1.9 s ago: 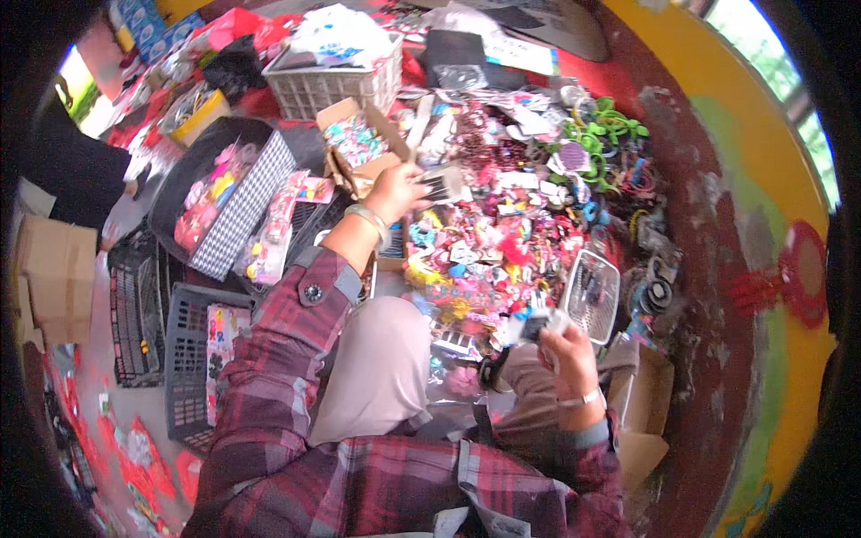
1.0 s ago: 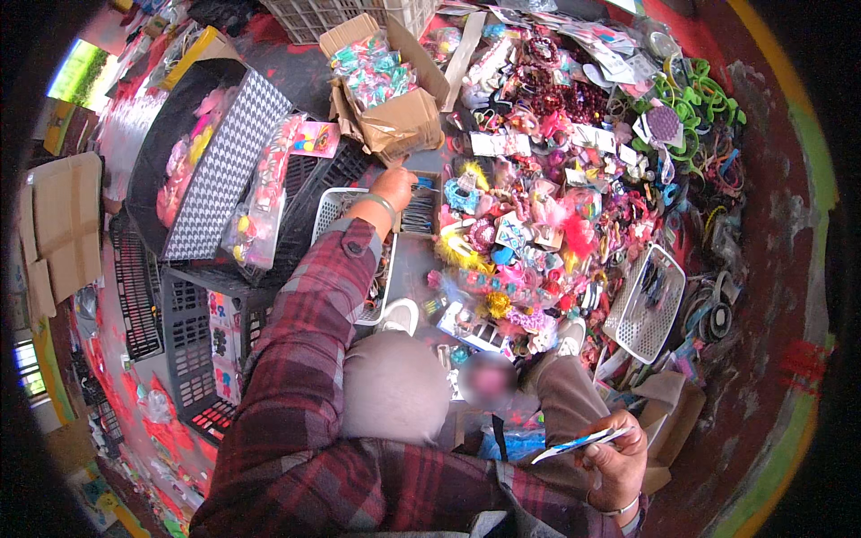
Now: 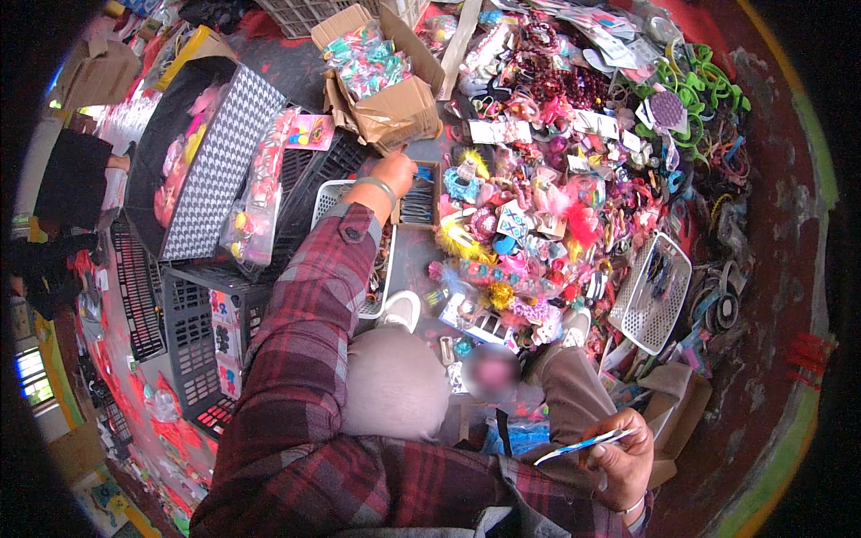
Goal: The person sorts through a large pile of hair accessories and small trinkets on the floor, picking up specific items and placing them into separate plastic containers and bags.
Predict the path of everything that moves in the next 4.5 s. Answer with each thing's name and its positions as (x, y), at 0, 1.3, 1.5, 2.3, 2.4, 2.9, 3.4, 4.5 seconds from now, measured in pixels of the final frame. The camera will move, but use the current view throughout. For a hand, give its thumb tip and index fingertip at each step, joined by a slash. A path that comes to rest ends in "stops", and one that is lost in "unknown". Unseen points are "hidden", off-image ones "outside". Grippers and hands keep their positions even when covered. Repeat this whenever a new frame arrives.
left hand: (405, 174)/(412, 172) (399, 174)/(408, 169) (400, 170)/(413, 168) (403, 171)/(416, 168) (403, 172)/(416, 169) (426, 185)/(429, 185) (421, 182)/(424, 182) (411, 182)/(417, 177)

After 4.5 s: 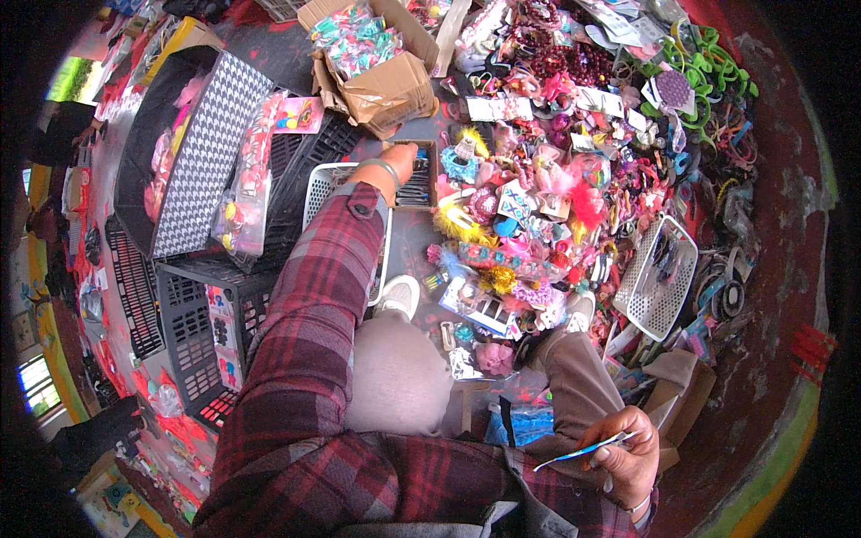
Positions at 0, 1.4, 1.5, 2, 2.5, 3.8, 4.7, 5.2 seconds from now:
blue and white hair clip cards: (583, 451) (580, 444) (578, 448) (579, 446) (583, 445) (612, 356) (609, 350) (623, 335)
white plastic basket of hair ties: (344, 226) (344, 226) (344, 226) (344, 226) (344, 226) (316, 260) (255, 386) (141, 536)
left hand: (406, 163)/(412, 157) (413, 170)/(413, 169) (411, 171)/(410, 170) (406, 164)/(408, 164) (409, 165)/(410, 163) (358, 280)/(366, 283) (333, 326)/(335, 303) (217, 367)/(214, 351)
right hand: (597, 450)/(609, 438) (595, 446)/(607, 432) (595, 447)/(607, 433) (591, 450)/(606, 433) (597, 451)/(612, 432) (628, 376)/(623, 360) (624, 379)/(625, 353) (635, 365)/(635, 334)

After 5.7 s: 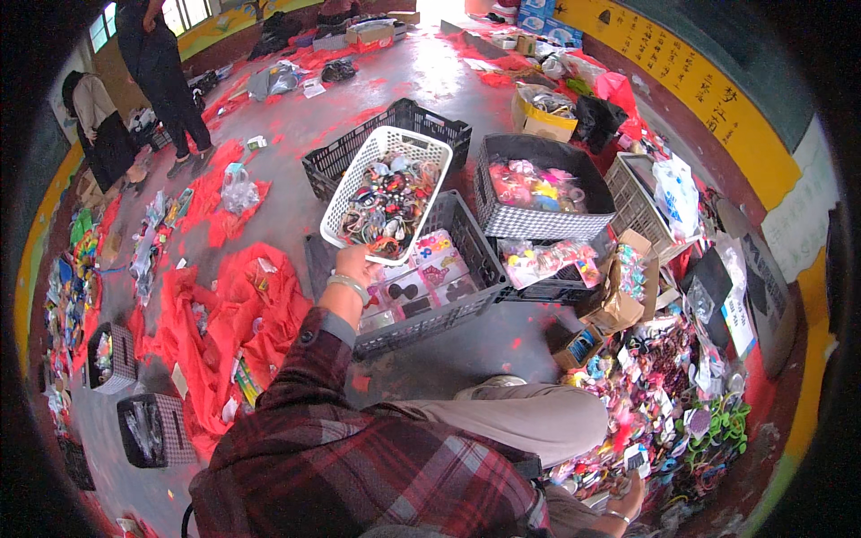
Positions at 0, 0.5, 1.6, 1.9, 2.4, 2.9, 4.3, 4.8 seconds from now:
blue and white hair clip cards: (636, 460) (637, 458) (638, 458) (634, 462) (638, 472) (643, 476) (638, 480) (633, 479)
white plastic basket of hair ties: (387, 195) (366, 207) (364, 194) (379, 191) (431, 186) (371, 185) (531, 269) (526, 335)
left hand: (367, 246)/(372, 242) (361, 249)/(367, 244) (370, 242)/(372, 241) (376, 239)/(379, 235) (423, 235)/(431, 237) (369, 213)/(382, 210) (489, 300)/(494, 293) (484, 359)/(490, 352)
right hand: (637, 473)/(636, 472) (637, 471)/(636, 470) (637, 471)/(636, 470) (638, 474)/(639, 469) (634, 488)/(638, 480) stops

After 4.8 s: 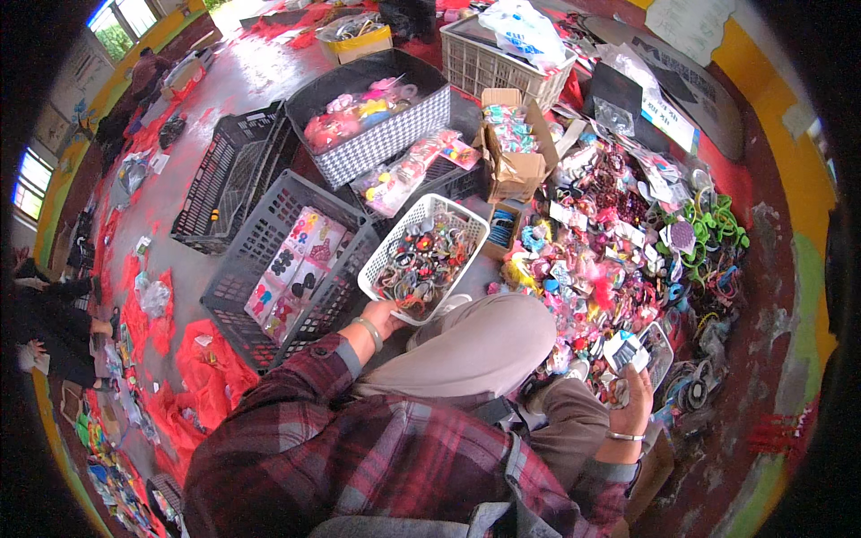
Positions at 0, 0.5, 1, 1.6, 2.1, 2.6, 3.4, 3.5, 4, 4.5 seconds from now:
blue and white hair clip cards: (624, 352) (617, 358) (609, 357) (611, 349) (614, 346) (621, 359) (607, 350) (601, 342) (591, 348) (590, 346)
white plastic basket of hair ties: (424, 258) (430, 265) (436, 250) (430, 251) (442, 243) stops
left hand: (401, 304)/(406, 292) (412, 303)/(416, 302) (413, 285)/(417, 281) (396, 279)/(399, 283) (408, 275)/(413, 283) (453, 281)/(459, 276) (411, 224)/(405, 227) (398, 226)/(398, 233) (385, 199)/(382, 198) (406, 216)/(408, 213)
right hand: (634, 366)/(632, 355) (626, 368)/(624, 360) (619, 364)/(619, 357) (622, 362)/(621, 355) (626, 362)/(622, 359) (631, 372)/(630, 366) (619, 364)/(616, 358) (614, 357)/(611, 351) (605, 359)/(604, 353) (605, 354)/(603, 348)

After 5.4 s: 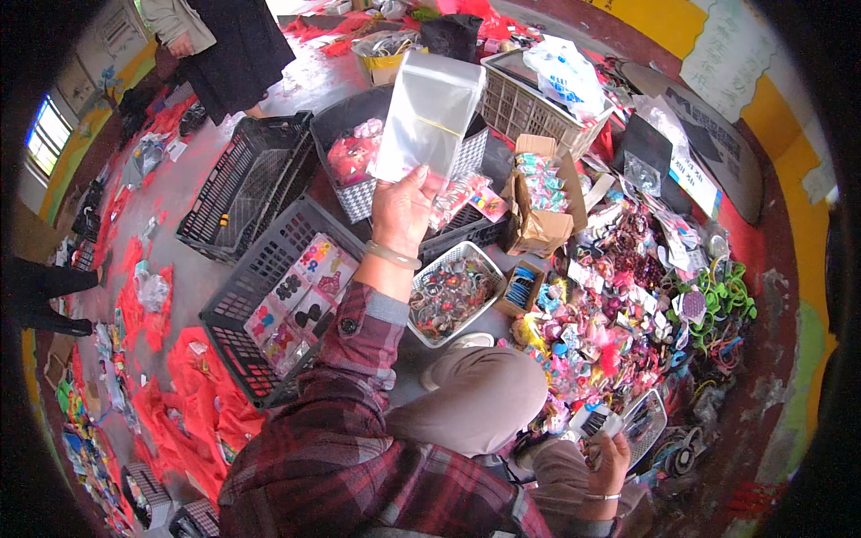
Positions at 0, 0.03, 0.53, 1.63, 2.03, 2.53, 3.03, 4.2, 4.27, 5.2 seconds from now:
blue and white hair clip cards: (595, 422) (595, 423) (593, 424) (588, 426) (586, 429) (586, 431) (587, 430) (640, 446) (639, 443) (524, 434)
stack of clear plastic bags: (428, 121) (431, 125) (434, 274) (465, 229) (469, 230) (467, 225) (441, 226) (434, 237) stops
left hand: (422, 169)/(412, 145) (423, 173)/(414, 150) (428, 293)/(425, 283) (457, 249)/(452, 241) (452, 249)/(455, 242) (438, 234)/(438, 227) (416, 237)/(415, 227) (379, 309)/(381, 311) (383, 304)/(385, 306) (521, 396)/(543, 418)
right hand: (606, 433)/(605, 430) (606, 434)/(605, 430) (604, 436)/(604, 429) (600, 437)/(599, 430) (598, 441)/(598, 430) (598, 442)/(597, 434) (600, 438)/(597, 434) (635, 470)/(637, 472) (631, 457)/(633, 455) (527, 461)/(538, 449)

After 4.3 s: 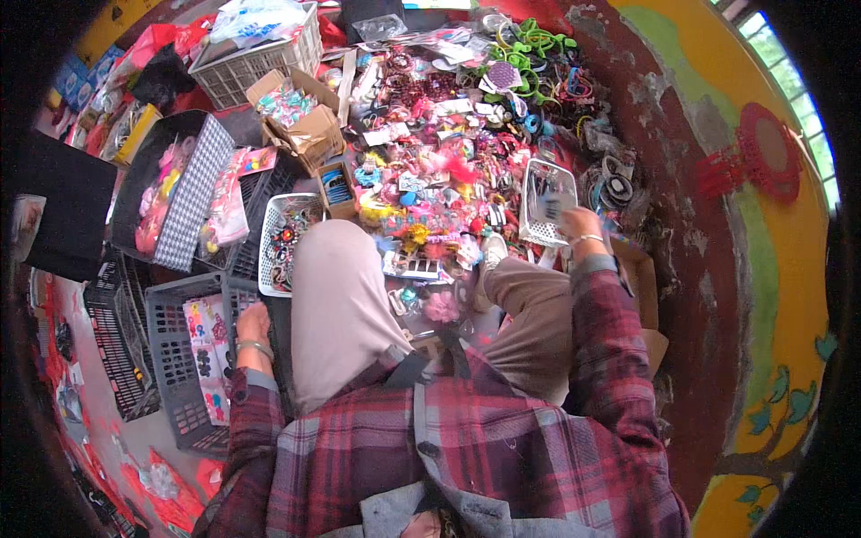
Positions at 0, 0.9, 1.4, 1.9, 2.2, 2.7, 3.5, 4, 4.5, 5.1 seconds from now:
blue and white hair clip cards: (554, 207) (384, 279) (385, 270) (384, 288) (383, 295) hidden hidden (348, 257) (337, 257) (367, 272)
left hand: (256, 300)/(259, 300) (349, 253)/(389, 253) (357, 250)/(404, 239) (357, 255)/(394, 239) (361, 256)/(391, 244) (348, 256)/(381, 239) (340, 249)/(372, 232) (313, 246)/(347, 220) (302, 234)/(347, 210) (337, 238)/(372, 219)
right hand: (560, 224)/(560, 221) (414, 299)/(403, 279) (378, 313)/(360, 276) (360, 260)/(360, 222) (364, 241)/(362, 222) (356, 293)/(358, 250) (355, 278)/(354, 240) (416, 219)/(399, 228) (361, 268)/(356, 248) (357, 225)/(360, 195)

